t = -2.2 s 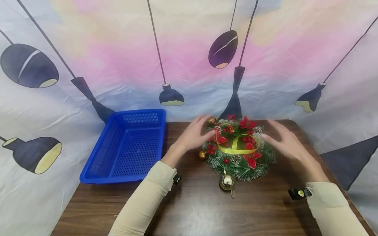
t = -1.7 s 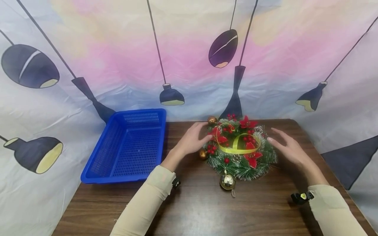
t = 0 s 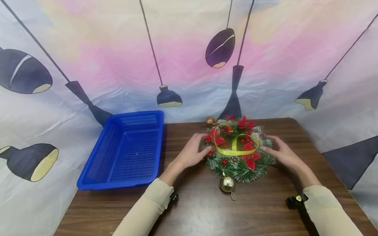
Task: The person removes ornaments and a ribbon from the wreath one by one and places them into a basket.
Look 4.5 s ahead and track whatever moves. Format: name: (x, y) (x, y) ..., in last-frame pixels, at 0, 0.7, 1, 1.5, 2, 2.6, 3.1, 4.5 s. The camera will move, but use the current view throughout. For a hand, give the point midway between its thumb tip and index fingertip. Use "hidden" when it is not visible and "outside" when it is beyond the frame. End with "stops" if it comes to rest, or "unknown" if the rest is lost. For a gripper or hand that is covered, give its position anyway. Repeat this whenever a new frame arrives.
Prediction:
small copper bauble: (201, 157) (201, 157) (200, 155) (200, 152) (201, 150) (204, 149) (207, 149) (186, 138)
left hand: (204, 141) (199, 155) (200, 155) (200, 153) (202, 151) (205, 150) (208, 150) (186, 139)

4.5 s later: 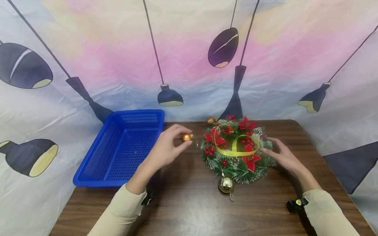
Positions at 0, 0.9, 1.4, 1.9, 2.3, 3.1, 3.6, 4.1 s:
small copper bauble: (186, 138) (147, 137) (138, 141) (142, 146) (143, 147) (147, 167) stops
left hand: (186, 138) (146, 137) (137, 141) (140, 146) (141, 147) (151, 138) (180, 143) (193, 148)

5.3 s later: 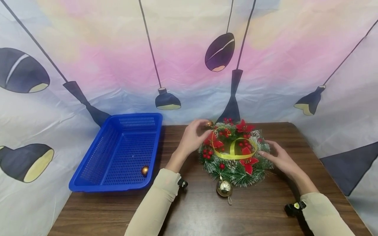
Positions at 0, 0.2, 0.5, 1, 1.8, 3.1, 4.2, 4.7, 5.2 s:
medium shiny copper bauble: (209, 125) (209, 124) (209, 124) (209, 124) (207, 125) (213, 125) (218, 127) (216, 124) (220, 128)
left hand: (205, 127) (205, 123) (203, 122) (204, 121) (204, 124) (212, 125) (216, 127) (215, 124) (218, 128)

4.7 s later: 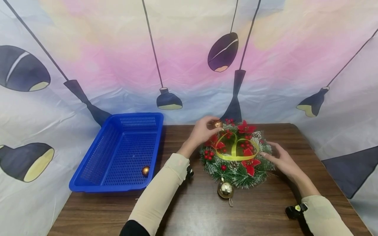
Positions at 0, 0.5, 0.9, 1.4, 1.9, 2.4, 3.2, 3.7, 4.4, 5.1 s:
medium shiny copper bauble: (218, 125) (221, 129) (220, 128) (219, 127) (212, 122) (210, 122) (200, 136) (179, 141) (143, 139) (142, 148)
left hand: (217, 125) (220, 129) (219, 128) (218, 127) (210, 121) (207, 121) (197, 136) (174, 141) (138, 138) (138, 147)

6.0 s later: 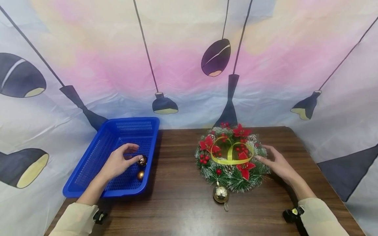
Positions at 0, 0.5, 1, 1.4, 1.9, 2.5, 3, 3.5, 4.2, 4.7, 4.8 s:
large gold bauble: (221, 194) (221, 194) (221, 194) (221, 194) (221, 194) (221, 194) (221, 193) (221, 193) (211, 188) (211, 179) (210, 176)
left hand: (135, 152) (142, 146) (167, 148) (185, 159) (202, 175) (214, 188) (217, 194) (217, 194) (211, 190) (211, 179) (210, 177)

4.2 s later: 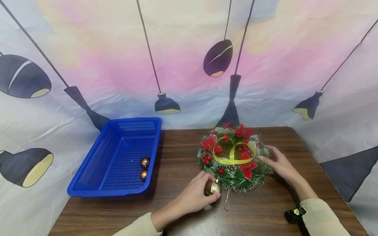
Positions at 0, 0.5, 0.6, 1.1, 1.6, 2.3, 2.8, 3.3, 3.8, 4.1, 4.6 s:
large gold bauble: (213, 188) (213, 178) (212, 176) (207, 170) (200, 161) (180, 145) (162, 136) (146, 134) (136, 142) (137, 145) (141, 146)
left hand: (214, 190) (214, 179) (213, 176) (207, 170) (199, 163) (178, 146) (160, 138) (142, 135) (132, 141) (133, 145) (137, 146)

